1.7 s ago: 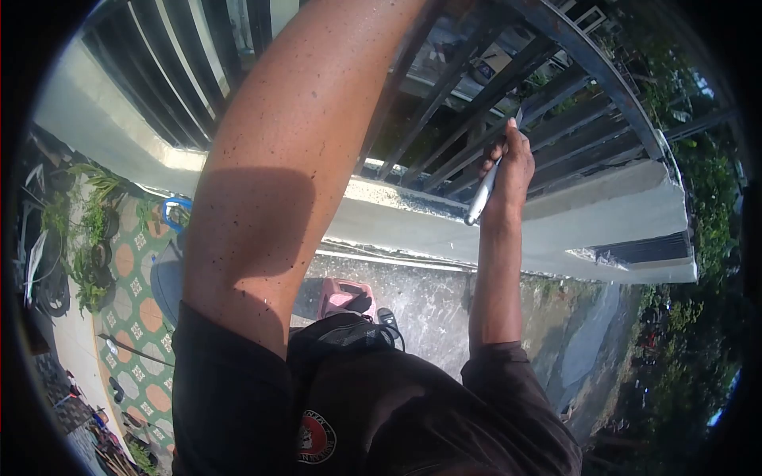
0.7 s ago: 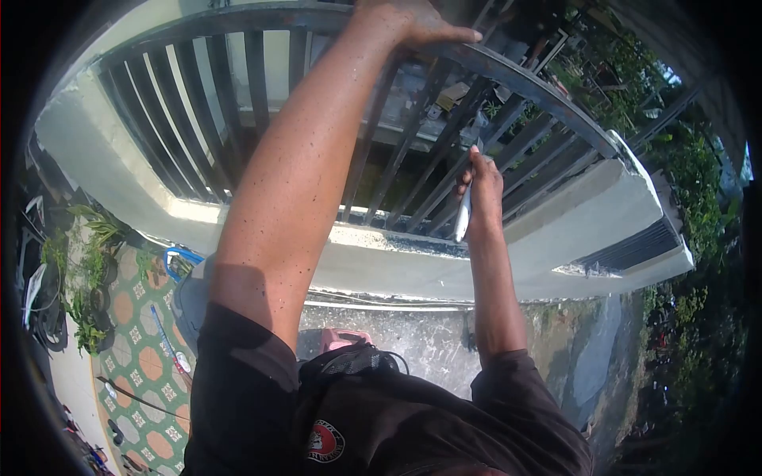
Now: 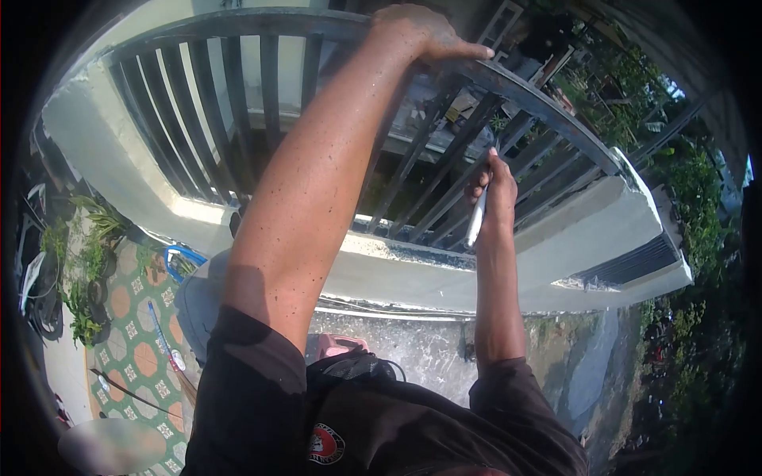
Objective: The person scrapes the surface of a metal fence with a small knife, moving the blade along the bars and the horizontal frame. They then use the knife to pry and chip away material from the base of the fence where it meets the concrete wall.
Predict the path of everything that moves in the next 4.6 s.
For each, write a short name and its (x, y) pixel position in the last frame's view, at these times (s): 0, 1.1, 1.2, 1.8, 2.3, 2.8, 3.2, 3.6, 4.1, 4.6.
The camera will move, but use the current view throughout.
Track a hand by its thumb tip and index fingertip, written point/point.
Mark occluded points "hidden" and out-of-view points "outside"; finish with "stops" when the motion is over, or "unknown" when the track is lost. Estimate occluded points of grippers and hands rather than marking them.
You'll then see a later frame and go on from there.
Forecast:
small knife with white handle: (483, 193) (478, 207) (481, 207) (489, 208) (480, 213) (490, 210) (507, 199) (499, 204) (505, 199) (511, 190)
left hand: (483, 52)/(439, 43) (491, 56)/(456, 43) (491, 55)/(456, 41) (489, 54)/(441, 41) (488, 54)/(445, 44) (486, 52)/(447, 44) (488, 56)/(443, 49) (491, 53)/(437, 46) (491, 56)/(440, 47) (490, 52)/(443, 42)
right hand: (493, 150)/(489, 167) (481, 169)/(482, 178) (483, 173)/(483, 178) (490, 175)/(491, 168) (497, 174)/(490, 160) (505, 169)/(496, 156) (516, 162)/(506, 156) (511, 164)/(504, 154) (515, 160)/(506, 147) (518, 151)/(515, 165)

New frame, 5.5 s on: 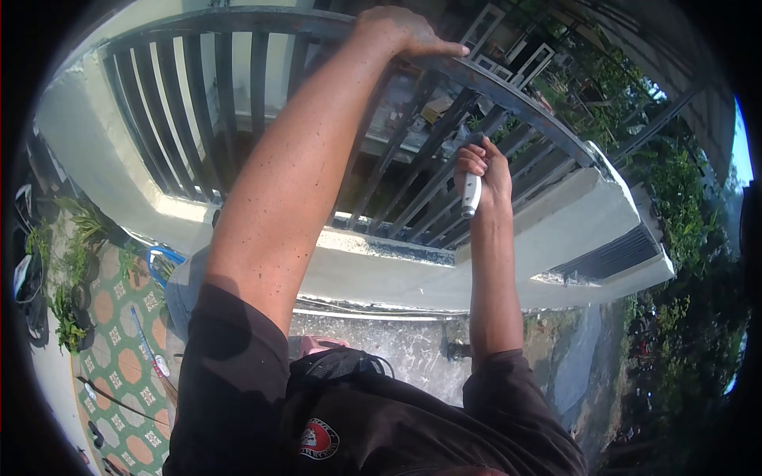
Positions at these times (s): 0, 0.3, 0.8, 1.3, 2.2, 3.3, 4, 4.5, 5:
small knife with white handle: (474, 174) (465, 164) (480, 157) (498, 161) (504, 153) (491, 166) (478, 185) (500, 174) (468, 193)
left hand: (467, 59)/(420, 43) (468, 64)/(417, 44) (465, 67)/(420, 47) (457, 51)/(415, 54) (450, 51)/(423, 35) (456, 51)/(422, 41) (458, 51)/(422, 43) (459, 56)/(417, 50) (455, 56)/(418, 61)
right hand: (487, 134)/(487, 150) (485, 126)/(481, 138) (498, 121)/(494, 135) (500, 125)/(501, 143) (500, 119)/(502, 134) (502, 126)/(501, 142) (494, 141)/(491, 158) (508, 134)/(501, 152) (485, 150)/(480, 167)

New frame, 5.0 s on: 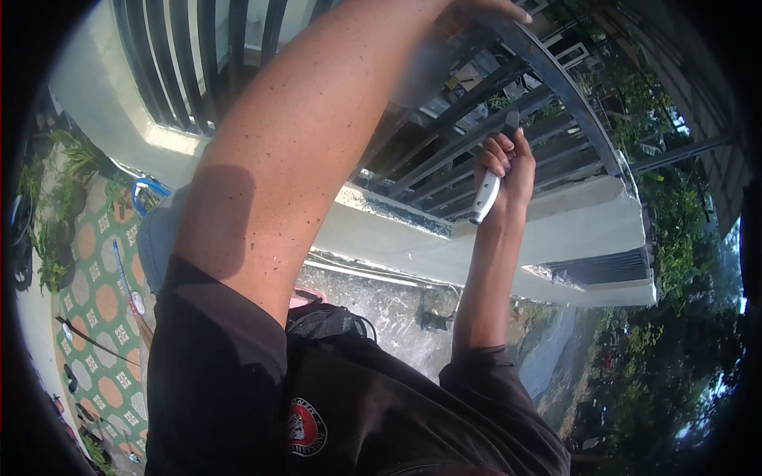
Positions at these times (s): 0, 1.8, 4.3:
small knife with white handle: (495, 170) (461, 178) (458, 209)
right hand: (523, 128)/(515, 145) (481, 143)/(471, 157) (480, 166)/(473, 169)

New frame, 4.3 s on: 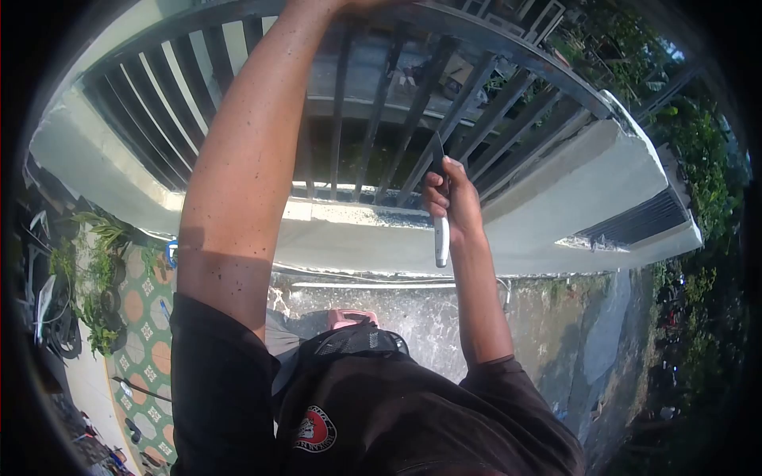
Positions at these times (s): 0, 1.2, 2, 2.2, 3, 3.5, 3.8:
small knife with white handle: (441, 202) (399, 283) (417, 274) (424, 270) (435, 145) (413, 131) (400, 176)
right hand: (449, 154)/(445, 159) (402, 269)/(406, 265) unknown

